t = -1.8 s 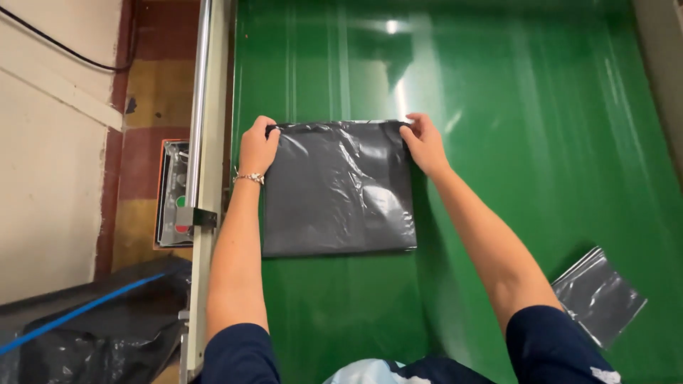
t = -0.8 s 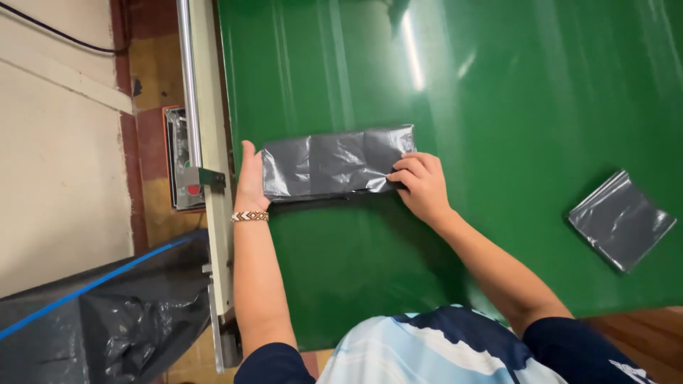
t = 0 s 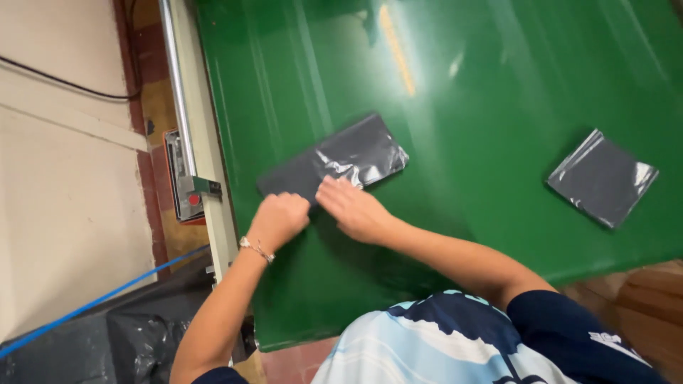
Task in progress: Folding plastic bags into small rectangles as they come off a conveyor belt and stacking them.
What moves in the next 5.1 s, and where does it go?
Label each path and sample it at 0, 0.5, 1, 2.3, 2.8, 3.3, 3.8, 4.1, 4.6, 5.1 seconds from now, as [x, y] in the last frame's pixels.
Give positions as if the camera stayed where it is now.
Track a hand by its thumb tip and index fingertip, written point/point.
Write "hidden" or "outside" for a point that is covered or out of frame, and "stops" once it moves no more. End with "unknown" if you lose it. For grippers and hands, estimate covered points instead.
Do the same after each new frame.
black plastic bag: [335, 165] [361, 192] [363, 188] [588, 177] [647, 199] outside outside outside outside outside
left hand: [303, 212]/[299, 213] [313, 187]/[331, 205] [348, 183]/[333, 184] [597, 158]/[572, 153] [669, 188]/[675, 177] outside outside outside outside outside
right hand: [344, 223]/[318, 196] [384, 221]/[378, 223] [385, 200]/[382, 200] [634, 194]/[674, 174] [672, 218]/outside outside outside outside outside outside

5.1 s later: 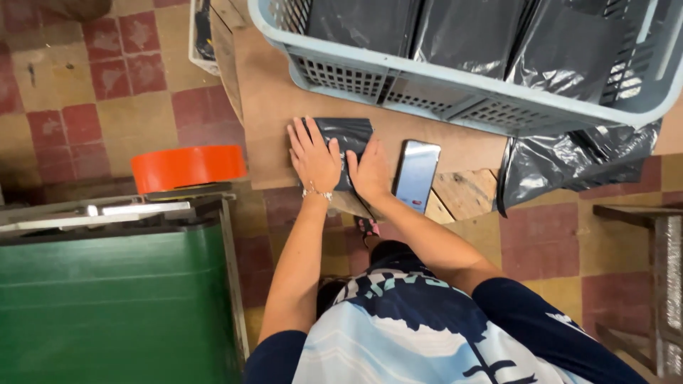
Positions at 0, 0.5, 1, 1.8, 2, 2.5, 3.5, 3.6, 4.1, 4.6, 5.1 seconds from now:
black plastic bag: hidden hidden hidden hidden hidden outside outside outside outside outside [125, 357]
left hand: [334, 140]/[308, 118] [316, 195]/[291, 174] [283, 355]/[268, 338] outside outside outside outside outside outside outside outside
right hand: [348, 150]/[371, 138] [353, 179]/[378, 150] [293, 327]/[276, 311] outside outside outside/[156, 378] [162, 318]/[153, 292] [174, 314]/[168, 290] [140, 349]/[139, 320] [143, 355]/[145, 357] [67, 322]/[82, 308]

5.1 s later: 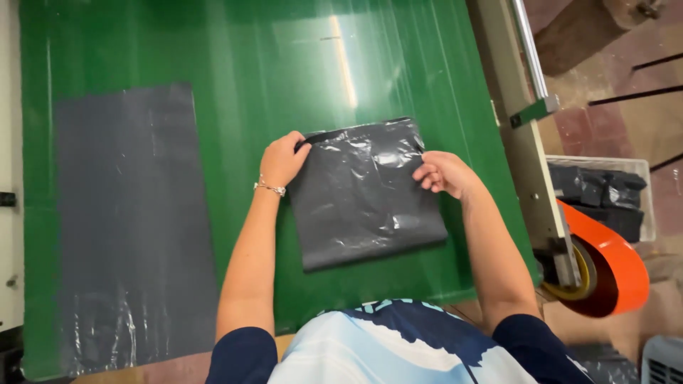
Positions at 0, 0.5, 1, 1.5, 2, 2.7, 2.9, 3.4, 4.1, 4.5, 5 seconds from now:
black plastic bag: [366, 194] [365, 193] [363, 222] [363, 230] [396, 234] stops
black plastic bag: [136, 229] [136, 229] [136, 229] [136, 229] [136, 229] [136, 229] [136, 229] [135, 218] [174, 154] [172, 154] [149, 165]
left hand: [309, 146]/[304, 144] [352, 176]/[339, 168] [271, 200]/[311, 199] [323, 277]/[321, 258] [369, 217]/[370, 250] [334, 291]/[309, 256] [243, 362]/[221, 317] [99, 350]/[95, 344] [60, 107]/[59, 105] [42, 102]/[32, 103] [13, 137]/[81, 138]
right hand: [422, 156]/[419, 158] [391, 145]/[400, 125] [422, 231]/[419, 235] [411, 261]/[405, 248] [388, 277]/[382, 278] [382, 282]/[390, 277] [282, 344]/[258, 330] [192, 350]/[174, 333] [169, 100]/[177, 93] [178, 102]/[186, 79] [136, 133]/[123, 122]

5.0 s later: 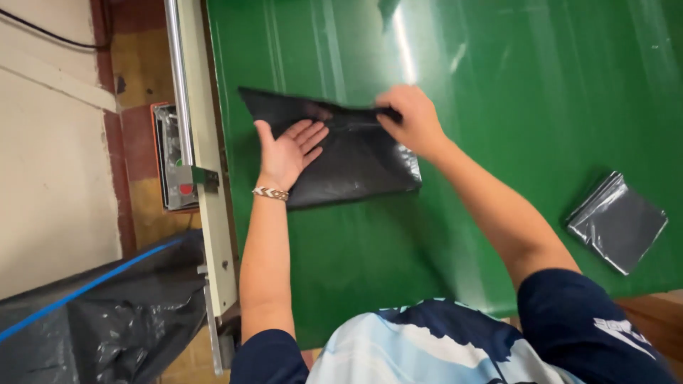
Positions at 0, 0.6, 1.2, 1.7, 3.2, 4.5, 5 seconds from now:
black plastic bag: [341, 149] [343, 167] [372, 229] [373, 199] [642, 235] outside outside
left hand: [258, 119]/[311, 121] [309, 217]/[303, 203] [370, 249]/[362, 252] [351, 195]/[334, 200] [587, 199]/[569, 191] outside outside
right hand: [380, 116]/[378, 105] [392, 197]/[383, 181] [363, 270]/[359, 262] [389, 215]/[388, 212] [642, 247]/outside outside outside

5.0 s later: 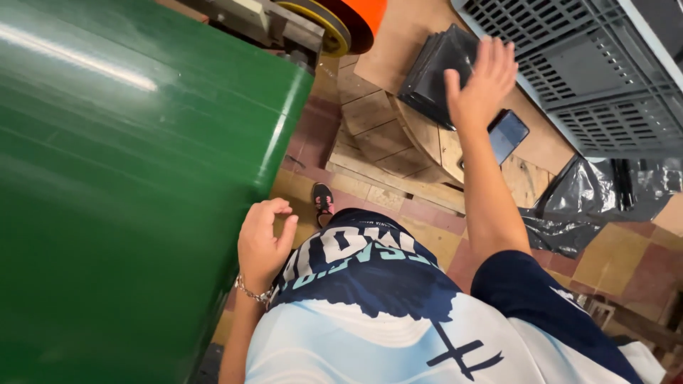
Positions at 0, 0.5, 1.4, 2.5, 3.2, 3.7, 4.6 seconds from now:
black plastic bag: [448, 75] [452, 80] [455, 62] stops
left hand: [292, 216]/[288, 206] [280, 229]/[278, 223] [189, 371]/[182, 372] outside outside outside outside/[168, 381]
right hand: [449, 70]/[486, 38] [418, 72]/[450, 37] [193, 254]/[187, 248] [155, 364]/[105, 360] [151, 366]/[107, 357] [193, 305]/[147, 303] [161, 317]/[148, 308]

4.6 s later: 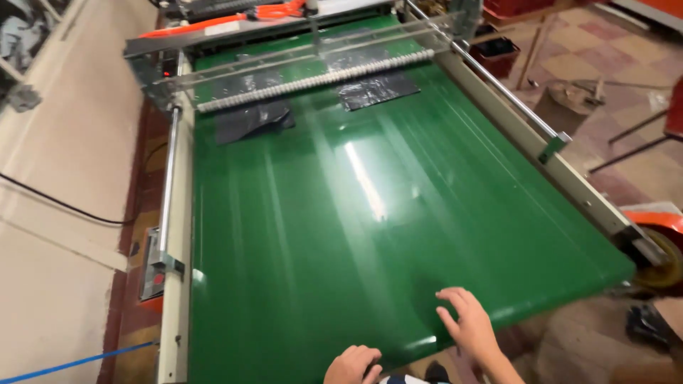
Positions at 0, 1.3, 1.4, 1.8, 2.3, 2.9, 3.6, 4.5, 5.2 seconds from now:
black plastic bag: [375, 83] [446, 215] [445, 215] [446, 211] [466, 233] [440, 243] [445, 239] [454, 252] [458, 247]
left hand: [378, 367]/[379, 356] [474, 335]/[473, 304] [478, 328]/[471, 303] [488, 314]/[471, 289] [464, 295]/[466, 290] [399, 192]/[392, 195] [399, 209]/[420, 214] [468, 246]/[458, 222] [450, 281]/[444, 276]
right hand: [440, 309]/[438, 297] [533, 277]/[563, 262] [528, 271]/[558, 267] [537, 244]/[546, 232] [624, 236]/[571, 252] [472, 173]/[479, 173] [475, 182]/[473, 176] [448, 241]/[448, 214] [452, 284]/[446, 257]

